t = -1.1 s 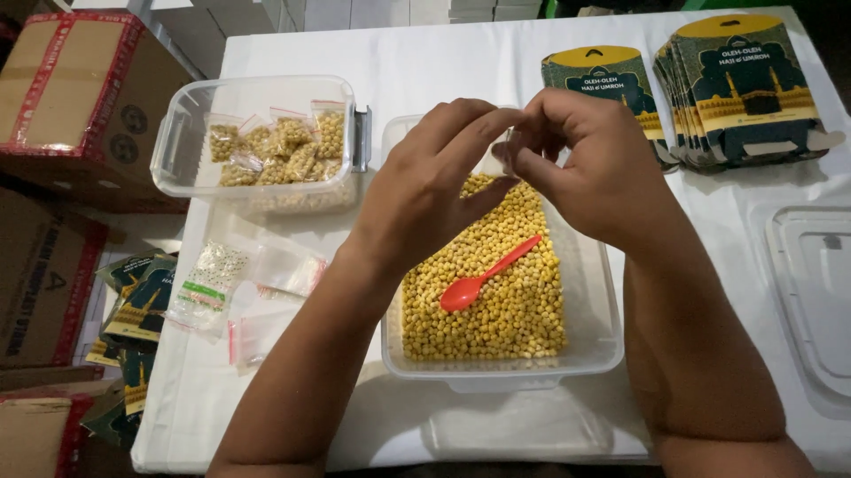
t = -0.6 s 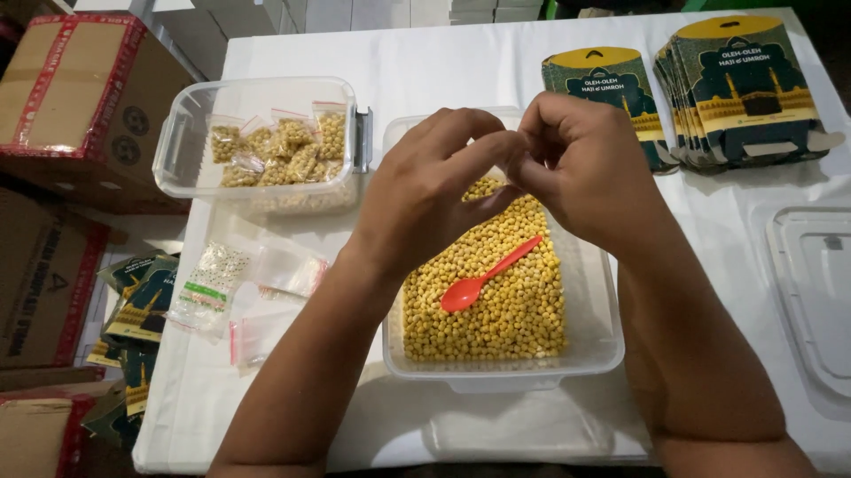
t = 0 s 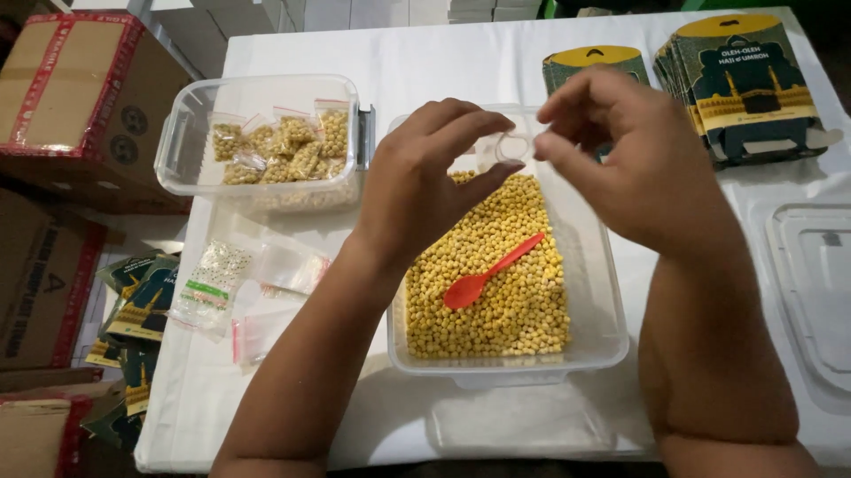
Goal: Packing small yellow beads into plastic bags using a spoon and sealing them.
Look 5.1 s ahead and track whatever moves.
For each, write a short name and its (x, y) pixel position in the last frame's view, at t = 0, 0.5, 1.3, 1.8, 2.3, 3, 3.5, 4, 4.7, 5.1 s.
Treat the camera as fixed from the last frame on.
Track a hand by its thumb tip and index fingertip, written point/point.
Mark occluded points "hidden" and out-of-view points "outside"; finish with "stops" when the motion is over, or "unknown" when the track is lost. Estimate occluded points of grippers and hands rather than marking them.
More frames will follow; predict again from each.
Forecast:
small clear zip bag: (507, 146) (475, 141) (478, 147) (484, 171) (490, 186) (486, 185) (485, 134) (480, 136) (495, 178) (496, 178)
red plastic spoon: (489, 272) (482, 280) (462, 306) (580, 185) (576, 160) (565, 164) (489, 257) (499, 268) (603, 152) (597, 152)
left hand: (519, 162)/(508, 128) (493, 146)/(484, 121) (497, 153)/(482, 130) (502, 179)/(500, 145) (514, 199)/(513, 164) (520, 197)/(512, 166) (502, 149)/(494, 112) (499, 152)/(492, 114) (526, 198)/(515, 155) (526, 200)/(515, 155)
right hand: (535, 144)/(542, 129) (505, 270)/(504, 276) (481, 295)/(484, 304) (609, 181)/(611, 178) (597, 154)/(609, 151) (603, 150)/(630, 172) (524, 261)/(502, 253) (522, 258)/(518, 270) (630, 142)/(639, 137) (626, 143)/(636, 145)

